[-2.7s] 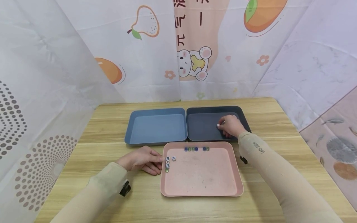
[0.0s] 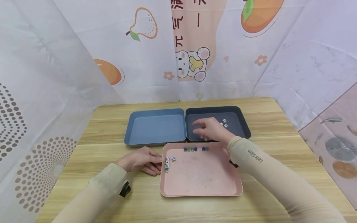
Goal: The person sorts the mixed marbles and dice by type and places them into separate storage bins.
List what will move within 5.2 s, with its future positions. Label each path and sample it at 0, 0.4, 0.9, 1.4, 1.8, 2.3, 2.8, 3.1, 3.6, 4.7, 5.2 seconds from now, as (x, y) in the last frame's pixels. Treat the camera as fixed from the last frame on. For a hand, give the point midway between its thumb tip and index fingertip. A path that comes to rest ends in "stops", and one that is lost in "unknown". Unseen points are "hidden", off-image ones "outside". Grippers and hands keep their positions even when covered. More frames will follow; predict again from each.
right hand: (191, 129) (186, 134) (183, 139) (180, 143) (178, 148) (177, 153) (175, 157) (175, 160) (174, 161) stops

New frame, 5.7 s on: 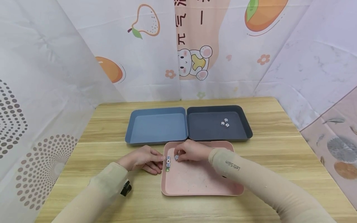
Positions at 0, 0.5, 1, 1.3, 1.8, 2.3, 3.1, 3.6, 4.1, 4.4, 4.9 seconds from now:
white die: (177, 157) (179, 153) (182, 149) (184, 146) (186, 139) (190, 134) (196, 128) (203, 124) (207, 123) (208, 123) (213, 124)
right hand: (174, 160) (177, 156) (181, 150) (182, 147) (184, 140) (188, 135) (195, 130) (202, 125) (206, 124) (208, 124) (212, 125)

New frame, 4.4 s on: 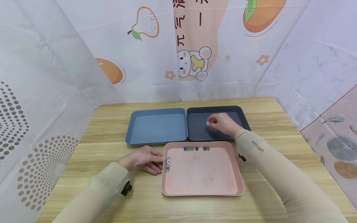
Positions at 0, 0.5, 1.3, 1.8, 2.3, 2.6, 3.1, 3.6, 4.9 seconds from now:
white die: (208, 123) (212, 124) (218, 126) stops
right hand: (207, 125) (212, 125) (218, 127) (219, 127) (219, 126) (218, 126) (216, 126) (213, 130) (224, 141)

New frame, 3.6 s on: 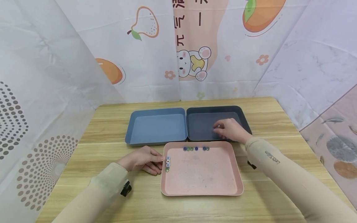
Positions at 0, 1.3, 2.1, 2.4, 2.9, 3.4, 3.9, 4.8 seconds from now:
left hand: (163, 162) (163, 160) (169, 149) (176, 151) (183, 150) stops
right hand: (213, 130) (224, 141) (233, 155) (230, 155) stops

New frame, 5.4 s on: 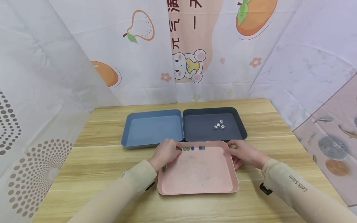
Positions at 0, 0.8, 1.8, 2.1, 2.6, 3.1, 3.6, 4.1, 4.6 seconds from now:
blue marble: (181, 149) (181, 148) (180, 141) (173, 132) (164, 123) (161, 120) (158, 121) (160, 123) (162, 123)
left hand: (180, 151) (180, 149) (179, 144) (172, 135) (162, 125) (159, 121) (159, 122) (161, 124) (162, 125)

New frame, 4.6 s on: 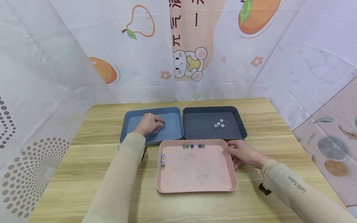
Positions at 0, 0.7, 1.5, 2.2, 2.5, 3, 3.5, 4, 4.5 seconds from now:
blue marble: (164, 123) (158, 123) (179, 124) (179, 124) (179, 124) (179, 124) (179, 124) (179, 124) hidden
left hand: (162, 124) (156, 123) (154, 122) (157, 122) (166, 126) (178, 142) (184, 149) (184, 150) (183, 153)

